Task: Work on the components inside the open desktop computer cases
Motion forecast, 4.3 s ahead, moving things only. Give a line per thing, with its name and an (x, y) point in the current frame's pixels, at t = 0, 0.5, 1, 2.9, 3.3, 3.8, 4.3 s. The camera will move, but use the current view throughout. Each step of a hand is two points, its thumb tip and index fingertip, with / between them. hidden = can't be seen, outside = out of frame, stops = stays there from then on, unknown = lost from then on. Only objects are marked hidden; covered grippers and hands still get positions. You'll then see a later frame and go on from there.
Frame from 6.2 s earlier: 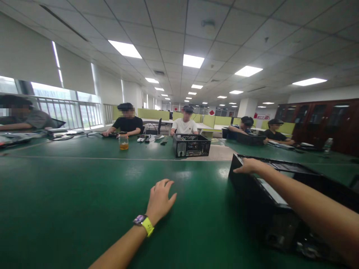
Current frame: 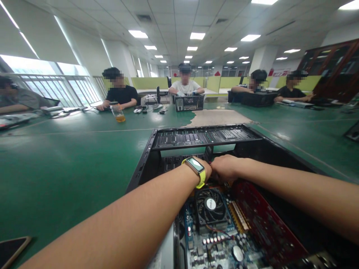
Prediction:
black computer case with black fan and red card: (230, 209) (230, 209) (230, 209) (210, 141) (193, 105) stops
left hand: (203, 187)/(202, 179) (200, 188)/(204, 179) (200, 191)/(204, 179) (166, 146)/(149, 131) (194, 170)/(192, 172) (193, 215)/(189, 217) (195, 211)/(188, 216)
right hand: (222, 183)/(217, 175) (220, 184)/(215, 175) (216, 187)/(214, 176) (221, 150)/(216, 140) (202, 171)/(200, 167) (202, 216)/(200, 212) (201, 223)/(197, 210)

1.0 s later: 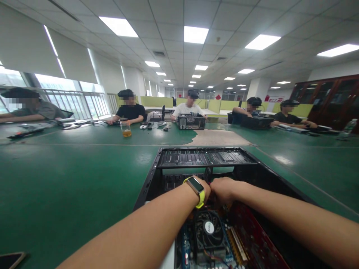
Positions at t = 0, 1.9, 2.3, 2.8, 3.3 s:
black computer case with black fan and red card: (230, 218) (210, 164) (197, 132) stops
left hand: (200, 213)/(204, 200) (171, 165)/(157, 150) (195, 191)/(193, 192) (192, 240)/(188, 243) (195, 235)/(187, 241)
right hand: (216, 210)/(214, 198) (221, 172)/(216, 162) (203, 192)/(201, 188) (202, 242)/(199, 238) (200, 249)/(197, 235)

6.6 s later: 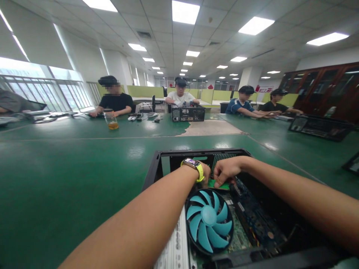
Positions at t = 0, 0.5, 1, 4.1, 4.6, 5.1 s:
black mesh computer case with red card: hidden hidden hidden hidden outside (283, 168)
left hand: (202, 196)/(204, 188) (201, 186)/(204, 181) (202, 188)/(203, 181) (173, 203)/(160, 215) (173, 204)/(163, 218) (172, 205)/(164, 220)
right hand: (218, 191)/(219, 187) (215, 182)/(214, 177) (219, 185)/(215, 177) unknown

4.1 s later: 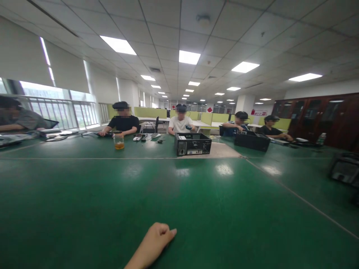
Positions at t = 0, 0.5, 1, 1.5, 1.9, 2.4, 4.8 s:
black mesh computer case with red card: hidden (334, 205) (275, 196) (272, 205) (226, 252) (228, 257) (190, 148)
left hand: (179, 228)/(166, 241) (179, 229)/(169, 246) (178, 231)/(169, 248) (180, 228)/(172, 244) (195, 223)/(197, 199) (194, 221)/(191, 195) (197, 242)/(201, 234)

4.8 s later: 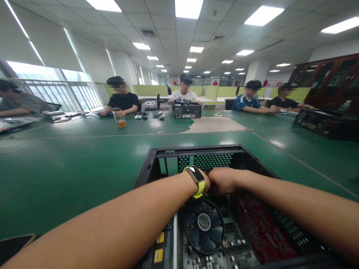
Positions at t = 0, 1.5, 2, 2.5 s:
black computer case with yellow-labeled power supply: hidden hidden (319, 153) (288, 195)

